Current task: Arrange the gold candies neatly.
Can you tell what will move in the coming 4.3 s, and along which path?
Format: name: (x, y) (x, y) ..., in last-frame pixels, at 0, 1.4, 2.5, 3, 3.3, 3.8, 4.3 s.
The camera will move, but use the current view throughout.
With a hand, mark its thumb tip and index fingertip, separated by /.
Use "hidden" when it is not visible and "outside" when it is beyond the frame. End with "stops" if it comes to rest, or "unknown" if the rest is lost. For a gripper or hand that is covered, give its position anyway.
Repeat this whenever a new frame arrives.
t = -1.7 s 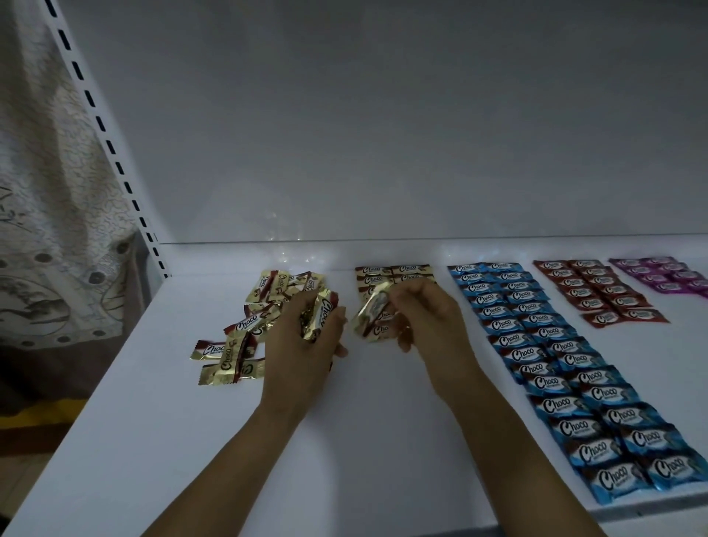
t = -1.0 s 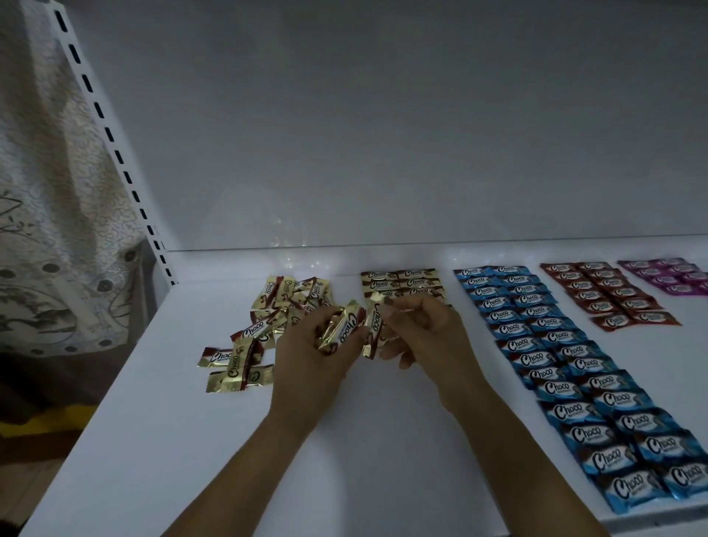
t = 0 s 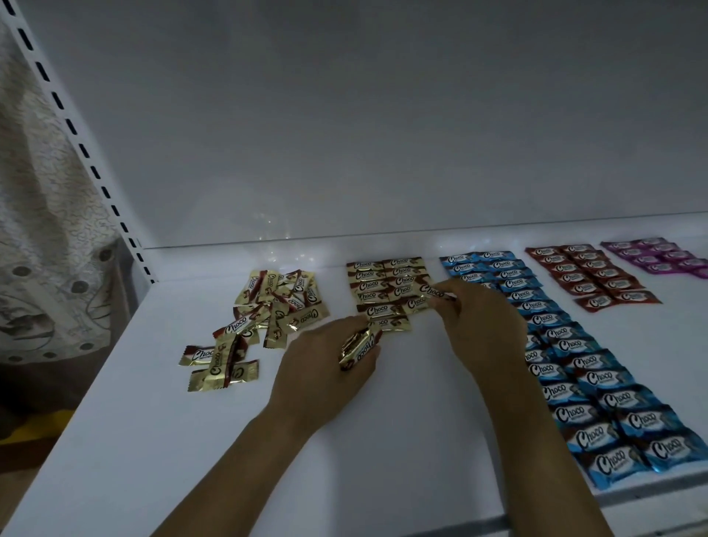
gold Choco candy: (436, 292) hidden (424, 317) stops
gold Choco candy: hidden (370, 303) (388, 363) (379, 340) hidden hidden hidden
gold Choco candy: hidden hidden hidden hidden (354, 340) (405, 317) (385, 344)
handful of gold candies: (360, 345) (338, 326) (316, 318) (324, 319) (333, 325) (338, 326) (342, 330)
left hand: (377, 346)/(377, 322) (358, 318)/(360, 321) (340, 305)/(335, 318) (342, 302)/(345, 320) (343, 296)/(359, 313) (366, 319)/(371, 325) (373, 324)/(375, 337)
right hand: (431, 291)/(436, 281) (387, 290)/(380, 297) (401, 362)/(393, 354) (396, 374)/(376, 348) (365, 343)/(359, 340) (434, 325)/(415, 323) (403, 347)/(398, 330)

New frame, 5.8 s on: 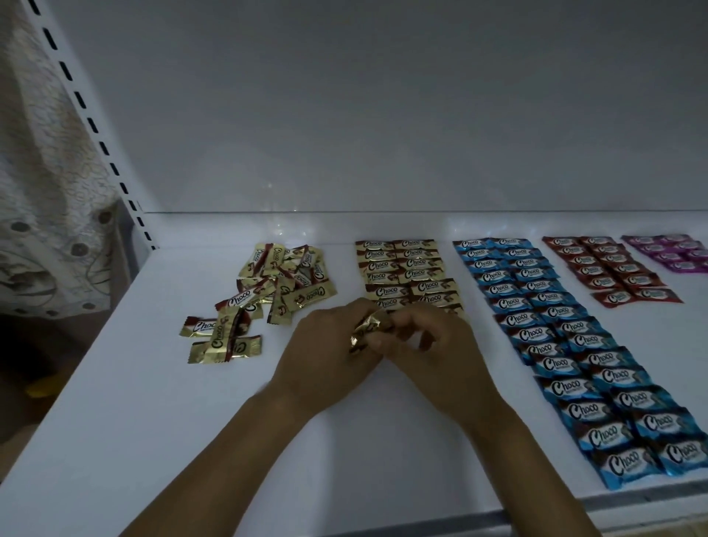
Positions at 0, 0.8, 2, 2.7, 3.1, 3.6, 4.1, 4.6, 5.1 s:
gold Choco candy: (374, 322) (386, 310) (386, 348) (383, 344) (383, 344) (383, 344) (383, 344) (405, 340) (399, 340)
gold Choco candy: hidden hidden hidden hidden (374, 309) (415, 328) (402, 311) (433, 308) (439, 332)
handful of gold candies: (360, 335) (335, 311) (313, 301) (348, 337) (345, 309) (372, 350) (345, 328) hidden hidden
left hand: (384, 335)/(383, 324) (373, 311)/(375, 290) (328, 273)/(353, 284) (332, 265)/(375, 277) (345, 264)/(371, 292) (421, 355)/(410, 366) (392, 307)/(390, 332) (399, 331)/(398, 332) (397, 347)/(398, 346)
right hand: (372, 334)/(373, 329) (412, 305)/(403, 297) (402, 339)/(391, 335) (377, 330)/(375, 343) (391, 323)/(383, 334) (431, 306)/(419, 300) (401, 317)/(399, 285) (435, 318)/(435, 295) (469, 344)/(447, 311)

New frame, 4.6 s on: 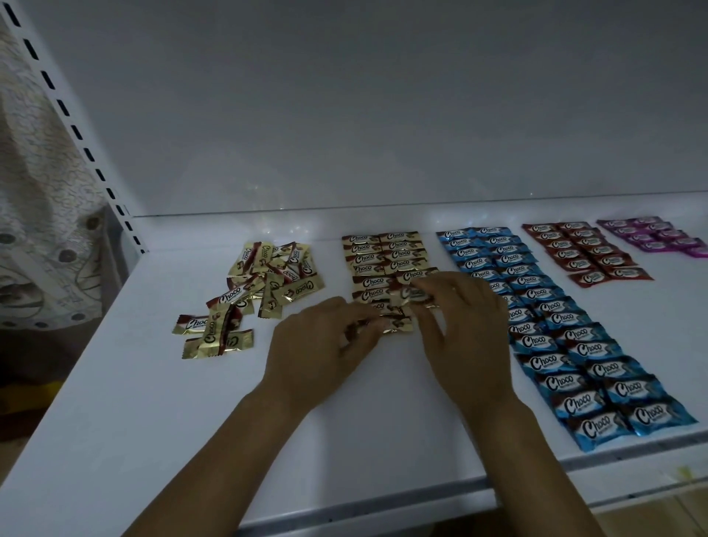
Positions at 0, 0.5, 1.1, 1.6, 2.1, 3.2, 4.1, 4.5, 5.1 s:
gold Choco candy: (416, 295) (425, 318) hidden hidden hidden hidden hidden hidden (430, 317)
gold Choco candy: hidden hidden hidden (370, 285) (397, 339) (378, 352) (384, 353) (399, 344) (397, 341)
gold Choco candy: hidden hidden hidden hidden hidden (363, 314) (424, 290) (435, 327) (432, 336)
left hand: (383, 316)/(383, 318) (383, 332)/(384, 332) (357, 291)/(365, 254) (371, 286)/(392, 303) (340, 279)/(353, 279) (356, 279)/(382, 249) (407, 342)/(392, 331) (395, 361)/(407, 352) (395, 358)/(402, 353)
right hand: (419, 303)/(418, 282) (453, 328)/(431, 298) (383, 307)/(383, 324) (393, 293)/(386, 307) (404, 316)/(408, 314) (368, 324)/(358, 304) (412, 303)/(411, 280) (443, 337)/(432, 312) (457, 338)/(434, 333)

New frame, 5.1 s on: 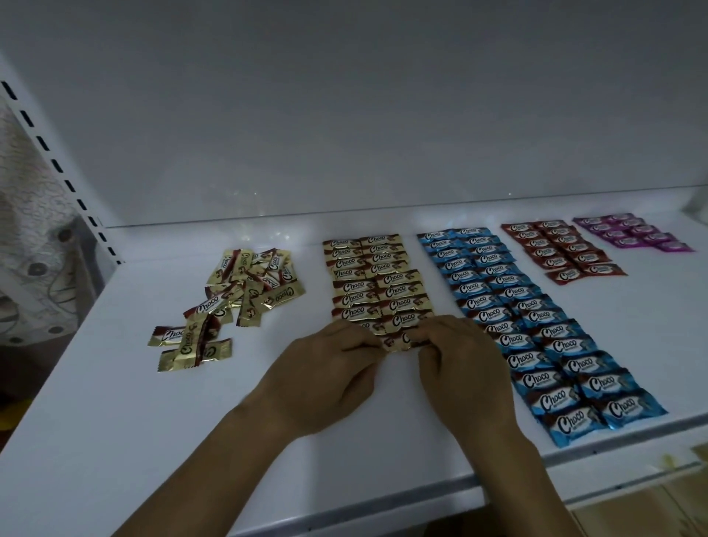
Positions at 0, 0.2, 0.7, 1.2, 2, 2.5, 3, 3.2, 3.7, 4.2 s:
gold Choco candy: hidden hidden hidden hidden hidden (222, 297) (305, 333) (336, 359) (363, 375) (373, 369)
handful of gold candies: hidden hidden hidden (216, 321) (185, 301) (164, 288) (176, 290) (234, 291) (302, 372) (306, 370)
pile of gold candies: (225, 304) (225, 304) (219, 305) (212, 340) (198, 354) stops
left hand: (374, 362)/(382, 356) (369, 355)/(381, 333) (251, 347)/(198, 270) (254, 356)/(205, 270) (207, 298)/(214, 291) (184, 282)/(195, 289) (195, 288)/(195, 267) (258, 286)/(262, 295) (322, 358)/(342, 341) (325, 358)/(337, 330)
right hand: (435, 340)/(414, 335) (434, 331)/(418, 323) (240, 266)/(255, 252) (216, 280)/(208, 309) (259, 282)/(249, 281) (235, 290)/(233, 290) (307, 293)/(285, 294) (334, 348)/(314, 348) (391, 375)/(378, 360) (390, 391)/(380, 370)

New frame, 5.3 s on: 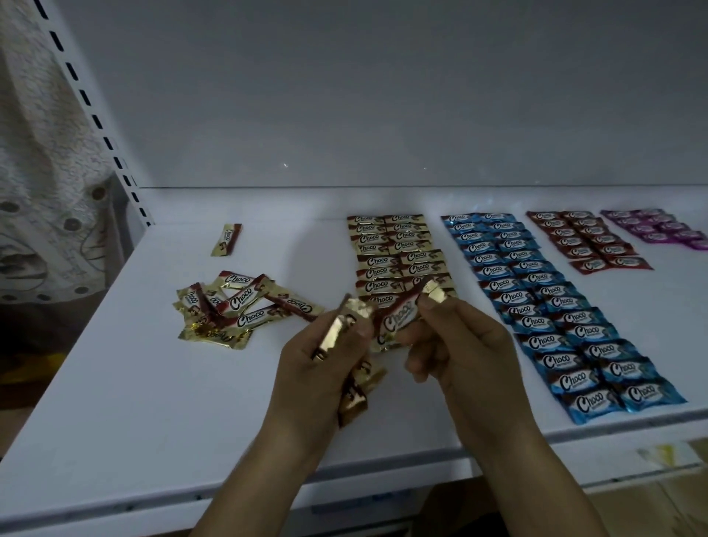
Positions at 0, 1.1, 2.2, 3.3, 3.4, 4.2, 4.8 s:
gold Choco candy: (407, 310) (457, 326) hidden hidden hidden (446, 335) (446, 335)
gold Choco candy: hidden hidden hidden (350, 303) (363, 309) (364, 385) (378, 374)
handful of gold candies: (346, 335) (341, 337) (332, 332) (312, 351) (311, 349) (310, 322) (296, 322)
left hand: (369, 322)/(383, 308) (361, 319)/(372, 309) (350, 313)/(361, 315) (307, 301)/(327, 301) (305, 300)/(326, 298) (305, 303)/(332, 294) (289, 303)/(313, 294)
right hand: (421, 298)/(409, 324) (452, 335)/(439, 314) (424, 320)/(395, 314) (378, 314)/(375, 322) (386, 321)/(389, 329) (374, 413)/(373, 402) (417, 374)/(391, 365)

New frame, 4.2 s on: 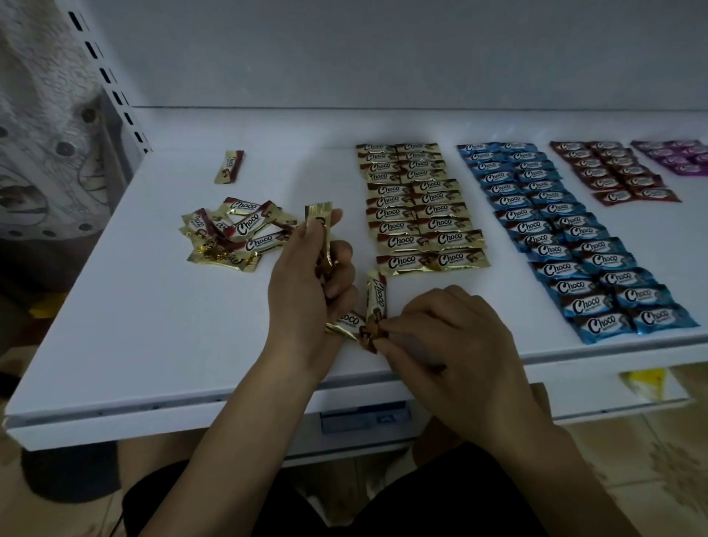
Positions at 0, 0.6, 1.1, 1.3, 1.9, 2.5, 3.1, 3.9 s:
gold Choco candy: (376, 304) (389, 297) (403, 285) (404, 285) (410, 285) stops
gold Choco candy: (350, 327) (355, 316) (356, 321) (367, 297) (464, 279) (460, 278) hidden hidden
gold Choco candy: hidden hidden hidden hidden hidden hidden (406, 268) (424, 260)
handful of gold candies: (321, 241) (306, 241) (308, 244) (314, 222) (356, 255) (363, 268) (369, 282) (339, 285)
left hand: (315, 222)/(343, 213) (299, 222)/(323, 212) (300, 226)/(325, 213) (310, 203)/(332, 186) (368, 244)/(403, 225) (409, 284)/(415, 271) (419, 269)/(426, 270) (396, 264)/(395, 259)
right hand: (386, 329)/(384, 321) (429, 295)/(403, 289) (429, 305)/(411, 285) (372, 303)/(369, 288) (496, 263)/(474, 264) (483, 262)/(496, 247) (434, 256)/(427, 266) (452, 265)/(446, 254)

